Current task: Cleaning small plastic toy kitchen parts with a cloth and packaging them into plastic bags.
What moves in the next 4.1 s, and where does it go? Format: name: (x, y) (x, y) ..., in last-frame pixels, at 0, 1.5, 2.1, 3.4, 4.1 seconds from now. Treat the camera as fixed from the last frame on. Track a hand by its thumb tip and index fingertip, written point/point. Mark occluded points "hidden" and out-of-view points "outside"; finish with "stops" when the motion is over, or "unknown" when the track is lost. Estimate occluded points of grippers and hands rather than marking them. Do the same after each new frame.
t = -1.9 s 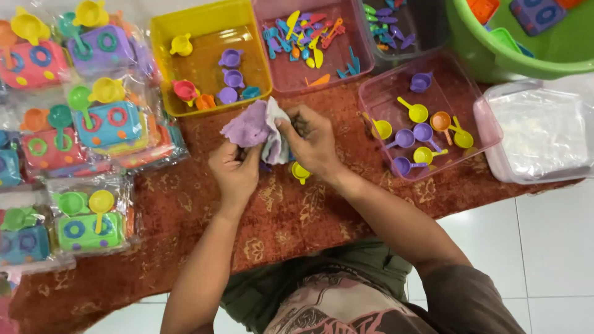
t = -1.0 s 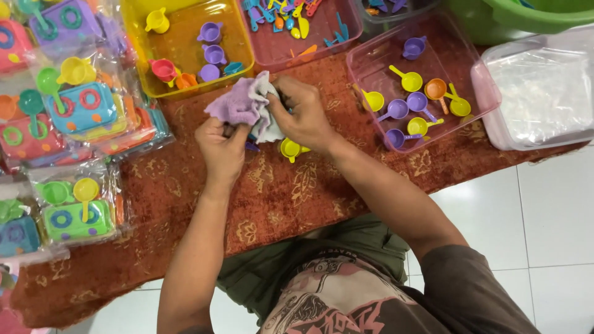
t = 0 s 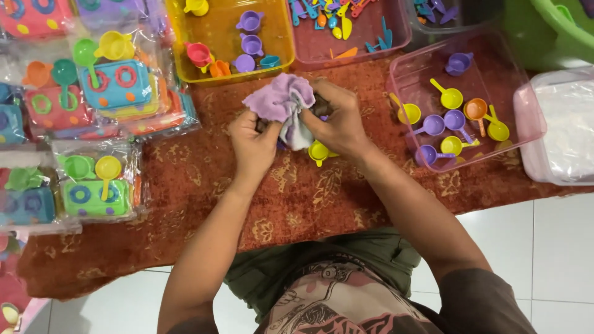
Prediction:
purple and white cloth: (283, 107) (286, 97) (283, 97) (251, 138) (240, 138)
purple toy spoon: (323, 118) hidden hidden (359, 105) (340, 104)
left hand: (281, 117)/(280, 120) (285, 103)/(282, 104) (285, 104)/(278, 98) (246, 109)/(238, 113) (243, 149)/(224, 135)
right hand: (303, 109)/(299, 97) (307, 95)/(305, 80) (313, 94)/(302, 83) (375, 119)/(371, 104) (584, 112)/(586, 104)

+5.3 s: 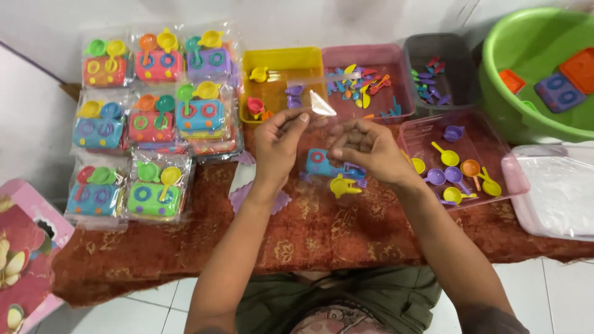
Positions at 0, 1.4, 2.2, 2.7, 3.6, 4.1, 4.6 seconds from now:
blue toy stove with red burners: (323, 162) (386, 39) (378, 57) (384, 53) (386, 40) (393, 36) (390, 38)
clear plastic bag: (336, 116) (314, 63) (355, 81) (353, 74) (363, 95) (370, 93) (365, 89)
left hand: (309, 117)/(312, 109) (315, 45)/(312, 39) (345, 59)/(342, 50) (343, 64)/(343, 40) (360, 84)/(363, 85) (359, 83)/(362, 85) (356, 84)/(359, 90)
right hand: (338, 155)/(337, 132) (392, 39)/(394, 27) (399, 53)/(382, 48) (401, 45)/(392, 38) (392, 62)/(398, 33) (395, 54)/(409, 26) (395, 56)/(408, 27)

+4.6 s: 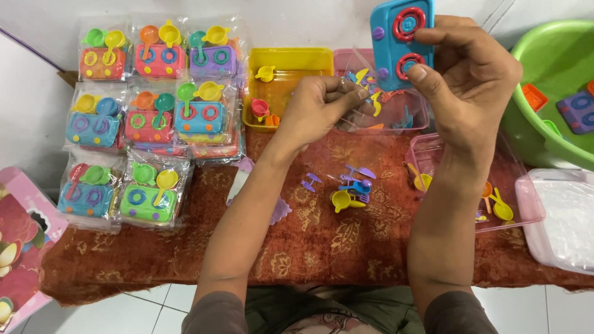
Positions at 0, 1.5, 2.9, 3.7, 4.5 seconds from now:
blue toy stove with red burners: (403, 45) (381, 88) (366, 103) (389, 87) (446, 70)
clear plastic bag: (371, 102) (376, 100) (362, 108) (388, 93) (430, 93)
left hand: (362, 95)/(365, 101) (362, 90)/(364, 68) (356, 76)/(365, 65) (362, 108)/(368, 94) (362, 141)/(366, 127)
right hand: (406, 69)/(423, 38) (399, 56)/(406, 41) (384, 76)/(385, 72) (413, 57)/(421, 42) (524, 30)/(513, 43)

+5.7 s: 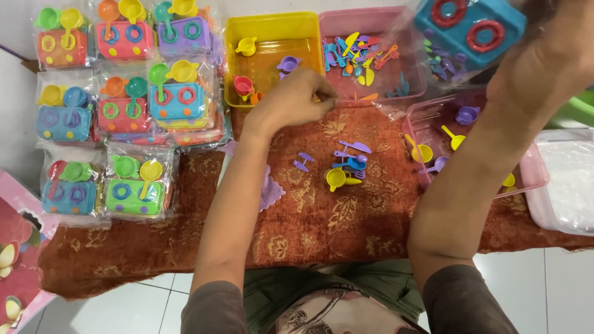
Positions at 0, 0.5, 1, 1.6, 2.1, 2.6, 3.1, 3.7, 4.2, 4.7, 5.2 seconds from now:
blue toy stove with red burners: (469, 25) (480, 22) (503, 22) (504, 24) (490, 27) (488, 29) (452, 40) (392, 96) (388, 99) (392, 120) (415, 115)
clear plastic bag: (436, 56) (439, 55) (452, 56) (454, 55) (450, 55) (455, 52) (444, 49) (404, 63) (399, 66) (407, 84) (422, 86)
left hand: (333, 105)/(340, 105) (381, 112)/(386, 103) (386, 101)/(375, 87) (398, 110)/(394, 83) (367, 82)/(370, 64) (359, 72)/(363, 68) (367, 76)/(351, 49) (374, 75)/(366, 37) (378, 89)/(369, 86) (379, 100)/(384, 95) (389, 106)/(396, 88)
right hand: outside outside outside outside outside outside outside outside outside/(449, 5) outside/(468, 15) unknown

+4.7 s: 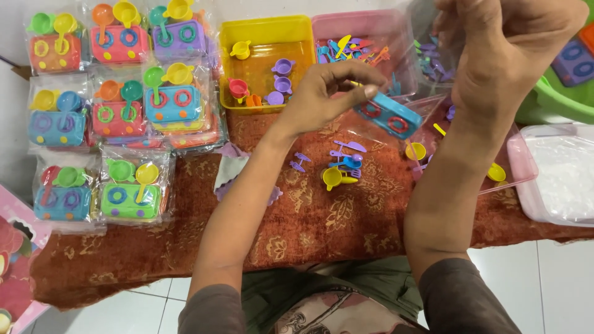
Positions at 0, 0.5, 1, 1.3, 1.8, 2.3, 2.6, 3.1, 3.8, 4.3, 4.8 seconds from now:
blue toy stove with red burners: (387, 114) (410, 108) (382, 103) (356, 73) (357, 58) (335, 79) (303, 79) (273, 133) (302, 163) (300, 125) (303, 134)
clear plastic bag: (401, 79) (416, 80) (389, 77) (356, 61) (352, 50) (306, 55) (298, 71) (249, 83) (299, 103) (308, 76) (323, 74)
small purple joined toy utensils: (300, 161) (300, 161) (300, 161) (300, 161) (300, 161) (300, 161) (300, 161) (311, 131) (333, 67) (335, 12) outside
left hand: (373, 96)/(378, 91) (384, 101)/(390, 82) (369, 85)/(377, 74) (337, 50)/(341, 36) (330, 35)/(295, 19) (307, 44)/(318, 31) (272, 49)/(286, 51) (241, 92)/(248, 71) (297, 128)/(312, 107) (298, 52)/(315, 36) (324, 63)/(339, 58)

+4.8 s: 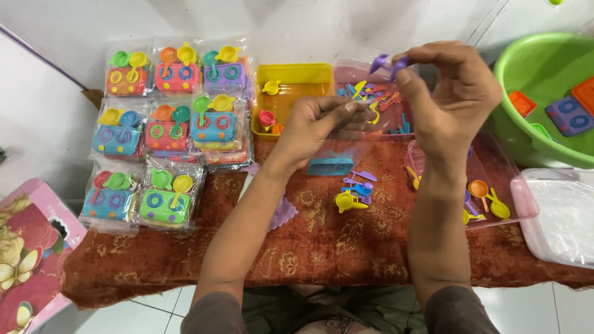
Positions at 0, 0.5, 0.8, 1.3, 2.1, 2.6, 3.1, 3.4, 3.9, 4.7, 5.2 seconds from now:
blue toy stove with red burners: (330, 166) (335, 170) (339, 172) (350, 158) (329, 161) (314, 140) (320, 163) (318, 165) (315, 169) (311, 161) (314, 161)
clear plastic bag: (351, 119) (350, 122) (351, 122) (356, 115) (317, 126) (299, 115) (340, 145) (320, 142) (314, 138) (310, 130) (317, 124)
small purple joined toy utensils: (388, 65) (361, 95) (358, 93) (365, 92) (329, 151) (324, 158) (319, 164) (318, 167) (316, 170) (310, 164) (312, 163)
blue toy spoon: (360, 190) (360, 190) (360, 190) (360, 190) (360, 190) (360, 190) (360, 190) (360, 190) (384, 187) stops
small yellow toy utensil: (359, 205) (359, 205) (359, 205) (359, 205) (359, 205) (359, 205) (359, 205) (359, 205) (359, 205) (352, 206) (357, 184)
left hand: (353, 111)/(365, 108) (347, 109)/(359, 103) (351, 102)/(361, 98) (341, 174)/(351, 141) (316, 165)/(322, 148) (303, 155)/(313, 140) (304, 148)/(315, 139) (311, 165)/(322, 138) (320, 123)/(326, 107) (319, 105)/(332, 95) (326, 110)/(336, 97)
right hand: (401, 76)/(420, 56) (379, 89)/(394, 46) (370, 86)/(368, 78) (379, 82)/(375, 79) (334, 128)/(331, 95) (332, 131)/(329, 121) (361, 168)/(363, 163) (362, 191)/(356, 183) (377, 188)/(378, 182) (365, 204)/(351, 193) (372, 187)/(362, 174)

